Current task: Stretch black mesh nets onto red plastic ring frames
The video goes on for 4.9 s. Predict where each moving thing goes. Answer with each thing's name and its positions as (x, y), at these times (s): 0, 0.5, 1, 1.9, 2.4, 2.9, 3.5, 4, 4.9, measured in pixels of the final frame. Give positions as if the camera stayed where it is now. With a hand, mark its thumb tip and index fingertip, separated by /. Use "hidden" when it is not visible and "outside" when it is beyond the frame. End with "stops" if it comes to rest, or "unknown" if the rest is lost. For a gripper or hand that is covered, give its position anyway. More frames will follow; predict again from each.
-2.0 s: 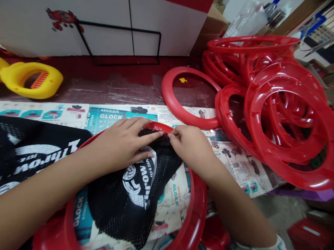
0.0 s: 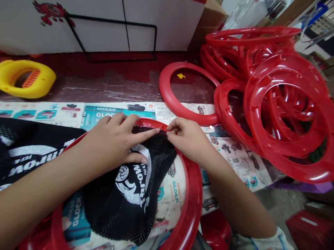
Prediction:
red plastic ring frame: (127, 197) (127, 192) (131, 198) (132, 199) (132, 196) (133, 199) (136, 197) (134, 195) (131, 196)
black mesh net with white logo: (128, 181) (125, 174) (130, 184) (135, 183) (135, 181) (136, 181) (133, 182) (134, 182) (131, 177)
left hand: (144, 152)/(156, 129) (129, 131)/(149, 120) (153, 127)/(151, 129) (160, 125)/(153, 129) (159, 124)/(149, 129) (159, 126)/(150, 129) (137, 130)/(130, 123) unknown
right hand: (171, 135)/(167, 134) (170, 136)/(174, 138) unknown

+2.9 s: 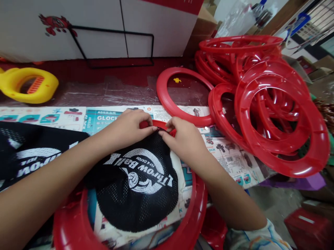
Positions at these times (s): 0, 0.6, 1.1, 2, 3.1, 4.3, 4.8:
left hand: (157, 128)/(149, 130) (136, 131)/(130, 126) unknown
right hand: (162, 132)/(166, 127) (165, 138)/(159, 140) (149, 149)/(153, 147) (161, 131)/(152, 128) (165, 129)/(165, 132) (169, 129)/(165, 130) (170, 130)/(165, 129)

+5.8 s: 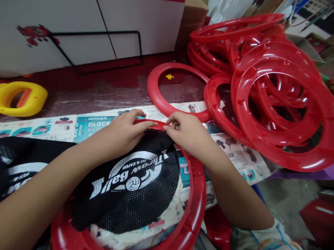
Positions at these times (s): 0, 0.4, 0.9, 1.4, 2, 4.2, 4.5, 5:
red plastic ring frame: (129, 194) (138, 189) (141, 198) (140, 196) (137, 195) (127, 197) (128, 200) (128, 201)
black mesh net with white logo: (127, 179) (131, 173) (135, 189) (133, 190) (132, 188) (128, 190) (127, 193) (127, 196)
left hand: (142, 130)/(154, 124) (127, 124)/(136, 114) (141, 127)/(142, 125) (146, 131)/(148, 131) (147, 125)/(145, 127) (134, 131)/(137, 128) (143, 133)/(145, 130) (152, 130)/(147, 133)
right hand: (166, 128)/(166, 129) (161, 152)/(162, 147) (153, 141)/(156, 142) (157, 144)/(154, 140) (157, 134)/(151, 134) (157, 141)/(160, 145) (155, 144)/(154, 148) (160, 136)/(152, 137)

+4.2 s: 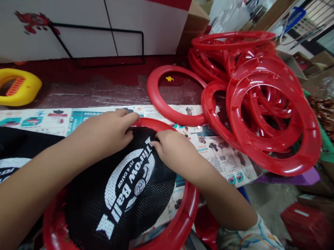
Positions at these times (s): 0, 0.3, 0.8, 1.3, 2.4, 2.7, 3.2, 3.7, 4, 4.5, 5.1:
red plastic ring frame: (121, 193) (122, 196) (121, 197) (123, 196) (114, 200) (118, 199) (118, 197) (119, 198) (117, 198) (123, 197) (123, 196)
black mesh net with white logo: (122, 186) (121, 190) (120, 192) (122, 191) (113, 194) (116, 193) stops
left hand: (132, 129)/(135, 126) (140, 130)/(142, 128) (150, 128)/(145, 131) (149, 125)/(145, 129) unknown
right hand: (154, 140)/(157, 143) (152, 143)/(151, 146) (158, 135)/(149, 135) (161, 130)/(153, 131) (156, 137)/(158, 140) (162, 131)/(160, 136) (163, 128)/(161, 132) (162, 129)/(160, 132) (161, 134)/(163, 140) (150, 145)/(151, 148) (156, 136)/(148, 136)

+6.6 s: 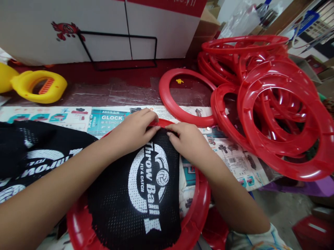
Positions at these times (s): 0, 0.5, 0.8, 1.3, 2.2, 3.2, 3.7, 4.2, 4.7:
red plastic ring frame: (138, 193) (131, 190) (131, 189) (133, 190) (136, 192) stops
left hand: (158, 126)/(157, 125) (154, 130)/(157, 128) (159, 132)/(158, 130) (158, 131)/(159, 127) (160, 125)/(159, 129) (159, 121)/(155, 125) (161, 125)/(160, 126) (157, 121)/(155, 124) (158, 121)/(153, 127)
right hand: (170, 132)/(165, 131) (170, 139)/(170, 144) (163, 146)/(166, 149) (171, 139)/(162, 136) (168, 130)/(160, 130) (170, 126)/(162, 126) (172, 125)/(163, 124) (171, 124)/(162, 123) (171, 126)/(163, 127)

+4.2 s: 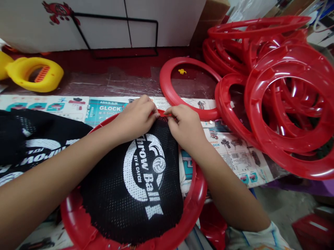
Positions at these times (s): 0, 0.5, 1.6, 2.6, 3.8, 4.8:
red plastic ring frame: (134, 184) (134, 185) (135, 185) (138, 194) (134, 185) (133, 184)
black mesh net with white logo: (133, 178) (133, 178) (133, 179) (140, 187) (139, 180) (138, 178)
left hand: (158, 113)/(155, 116) (158, 112)/(153, 119) (158, 121)/(158, 121) (151, 123)/(150, 120) (153, 114)/(151, 117) (152, 115)/(149, 119)
right hand: (172, 116)/(163, 115) (172, 118)/(163, 120) (171, 119)/(165, 110) (167, 141)/(161, 142) (167, 123)/(159, 124) (175, 119)/(171, 110)

